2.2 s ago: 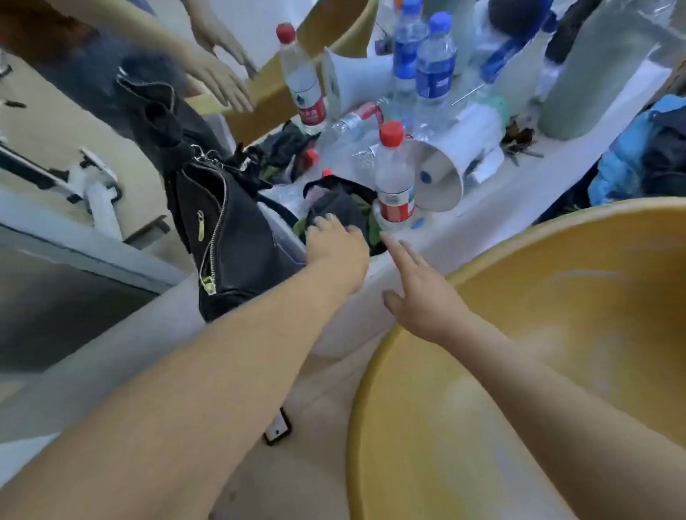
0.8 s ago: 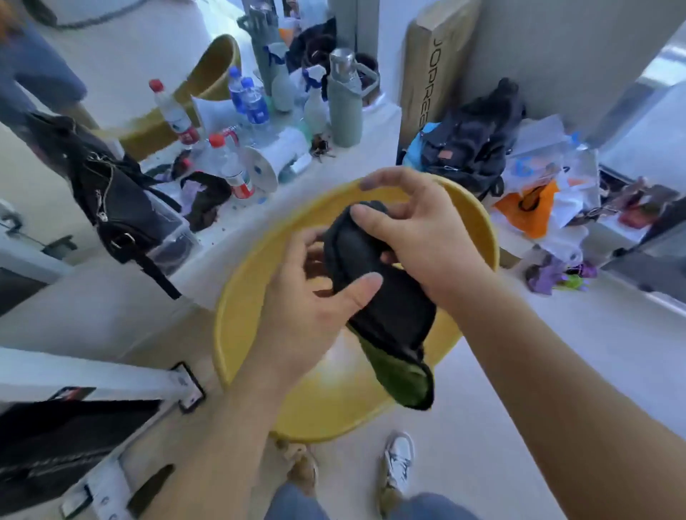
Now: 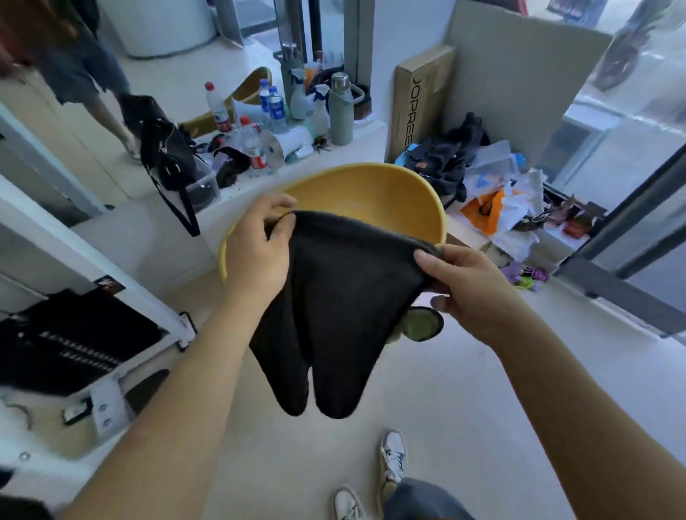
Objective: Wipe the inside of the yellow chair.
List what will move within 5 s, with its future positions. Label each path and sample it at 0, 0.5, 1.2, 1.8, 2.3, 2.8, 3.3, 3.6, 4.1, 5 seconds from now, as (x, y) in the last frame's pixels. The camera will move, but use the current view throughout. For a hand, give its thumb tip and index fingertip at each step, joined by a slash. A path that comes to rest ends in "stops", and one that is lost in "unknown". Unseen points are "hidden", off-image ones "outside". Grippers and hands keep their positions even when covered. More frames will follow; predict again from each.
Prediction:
dark gray and green rag: (338, 300) (551, 418) outside (533, 301) (426, 242) (417, 252) (400, 278) (407, 272) (400, 292) (391, 267)
left hand: (292, 216)/(295, 205) (475, 354)/(507, 354) outside (477, 279)/(484, 300) (399, 247)/(405, 242) (399, 267)/(397, 259) (402, 309)/(396, 297) (395, 310)/(386, 293) (373, 320)/(382, 298) (392, 306)/(384, 295)
right hand: (413, 253)/(406, 265) (577, 360)/(527, 316) outside (553, 239)/(540, 228) (443, 231)/(450, 238) (419, 234)/(408, 243) (391, 290)/(391, 282) (383, 263)/(385, 260) (381, 286)/(374, 282) (379, 261)/(372, 252)

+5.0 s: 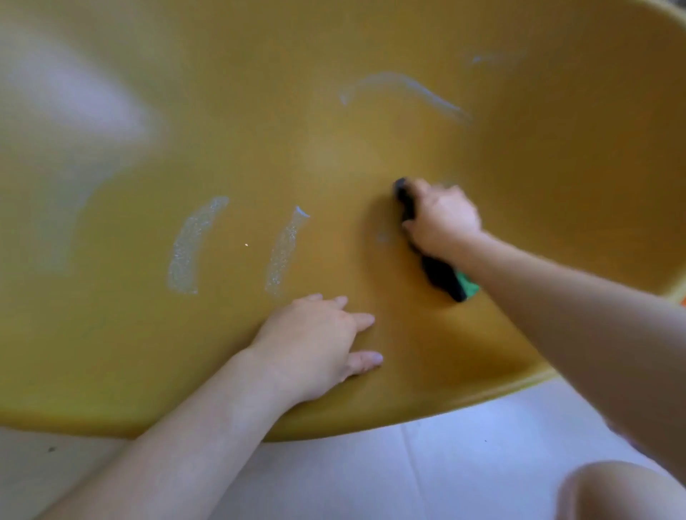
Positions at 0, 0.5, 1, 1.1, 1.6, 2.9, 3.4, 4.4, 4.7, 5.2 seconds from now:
dark gray and green rag: (431, 252) (397, 288) (407, 360) (453, 338) (481, 344) (342, 331) (376, 289) (311, 261) (343, 264) (240, 330)
left hand: (385, 351)/(377, 307) (388, 348)/(381, 303) (352, 354)/(335, 329) (348, 362)/(338, 330) (324, 353)/(323, 325) (147, 363)/(128, 331) (158, 350)/(143, 331) (212, 315)/(207, 286) (111, 345)/(79, 342) outside
right hand: (406, 219)/(399, 191) (371, 268)/(347, 250) (350, 324)/(319, 294) (401, 293)/(379, 263) (449, 292)/(435, 270) (308, 321)/(287, 290) (346, 254)/(334, 236) (249, 267)/(213, 247) (293, 239)/(280, 219) (185, 311)/(136, 293)

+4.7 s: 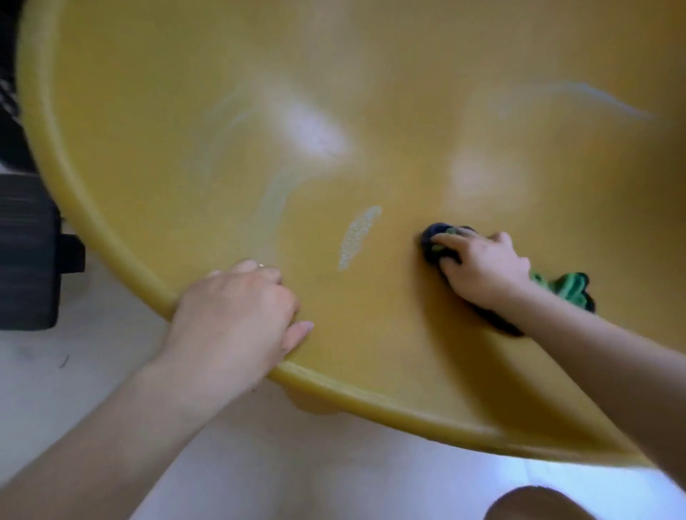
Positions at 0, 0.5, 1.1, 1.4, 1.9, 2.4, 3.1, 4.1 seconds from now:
dark gray and green rag: (498, 281) (409, 330) (240, 268) (320, 301) (295, 251) (264, 249) (171, 192) (261, 182)
left hand: (316, 323)/(290, 316) (236, 316)/(213, 307) (174, 264)/(149, 258) (110, 209)/(106, 179) (86, 88)/(49, 2) (66, 113)/(40, 16) (33, 170)/(27, 79) (157, 314)/(158, 307)
right hand: (448, 250)/(434, 229) (359, 303)/(325, 283) (175, 226)/(144, 186) (285, 309)/(242, 287) (239, 259)/(201, 228) (192, 257)/(136, 208) (112, 132)/(83, 75) (217, 108)/(219, 66)

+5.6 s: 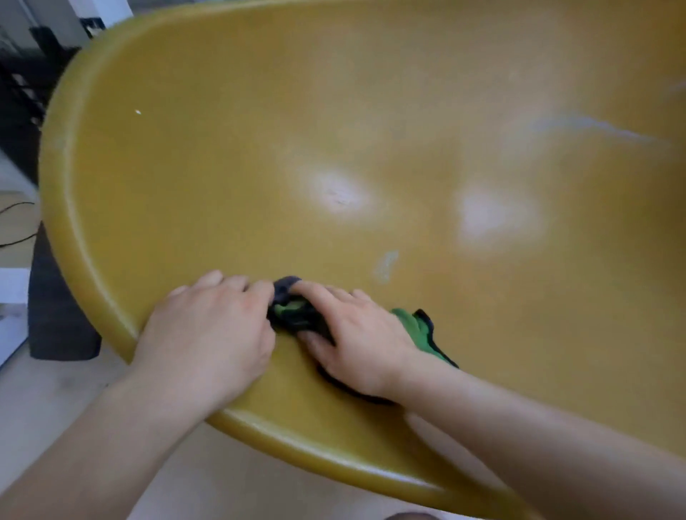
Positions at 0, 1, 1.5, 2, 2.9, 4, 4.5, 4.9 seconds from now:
dark gray and green rag: (362, 338) (387, 319) (413, 328) (382, 304) (207, 245) (305, 198) (284, 174) (296, 175)
left hand: (259, 332)/(251, 322) (286, 335)/(283, 317) (324, 338)/(309, 301) (269, 302)/(272, 267) (87, 120)/(83, 53) (165, 46)/(164, 19) (81, 57)/(71, 49) (139, 27)/(162, 33)
right hand: (303, 323)/(291, 280) (369, 308)/(350, 276) (393, 300)/(372, 274) (354, 263)/(352, 233) (184, 268)/(144, 218) (283, 148)/(298, 121) (264, 137)/(279, 101) (278, 136)/(283, 97)

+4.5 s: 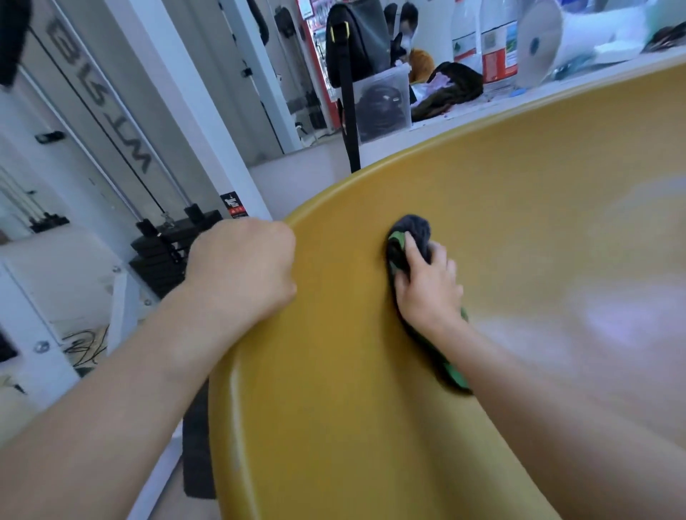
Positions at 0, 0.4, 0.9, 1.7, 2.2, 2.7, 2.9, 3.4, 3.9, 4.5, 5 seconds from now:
dark gray and green rag: (421, 300) (432, 299) (425, 326) (494, 299) (437, 270) (414, 244) (444, 245) (497, 337) (522, 342) (613, 365) (543, 409)
left hand: (276, 262)/(270, 259) (305, 219)/(317, 216) (307, 215)/(309, 198) (367, 228)/(351, 160) (322, 211)/(331, 168) (376, 194)/(368, 149) (373, 204)/(371, 149) (385, 229)/(385, 171) (398, 270)/(422, 229) (491, 288)/(493, 268) (562, 386)/(506, 324)
right hand: (397, 270)/(404, 234) (408, 265)/(407, 230) (391, 315)/(380, 274) (482, 249)/(502, 223) (414, 241)/(421, 207) (377, 219)/(373, 189) (434, 194)/(433, 163) (485, 294)/(489, 266) (514, 296)/(517, 263) (582, 311)/(603, 290) (617, 370)/(586, 341)

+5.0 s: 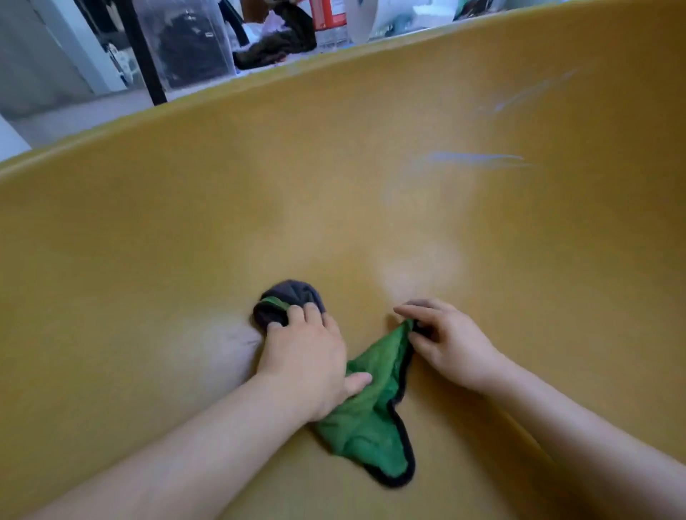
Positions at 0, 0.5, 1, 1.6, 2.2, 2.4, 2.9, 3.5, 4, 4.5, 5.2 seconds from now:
dark gray and green rag: (348, 386) (377, 373) (392, 345) (306, 236) (312, 199) (336, 250) (327, 150) (409, 270) (469, 310) (459, 356) (487, 320)
left hand: (364, 361)/(322, 303) (418, 364)/(425, 324) (439, 335)/(449, 309) (315, 208)/(319, 182) (330, 206)/(327, 154) (353, 222)/(377, 180) (339, 135)/(358, 90) (445, 274)/(457, 234) (521, 313)/(524, 273) (512, 327)/(505, 314) (413, 339)/(409, 298)
right hand: (415, 334)/(395, 309) (450, 315)/(446, 284) (475, 323)/(452, 292) (467, 309)/(464, 276) (464, 311)/(470, 300) (471, 306)/(470, 288) (469, 308)/(466, 288) (523, 250)/(505, 237) (557, 237)/(532, 223) (476, 269)/(481, 292) (435, 304)/(439, 283)

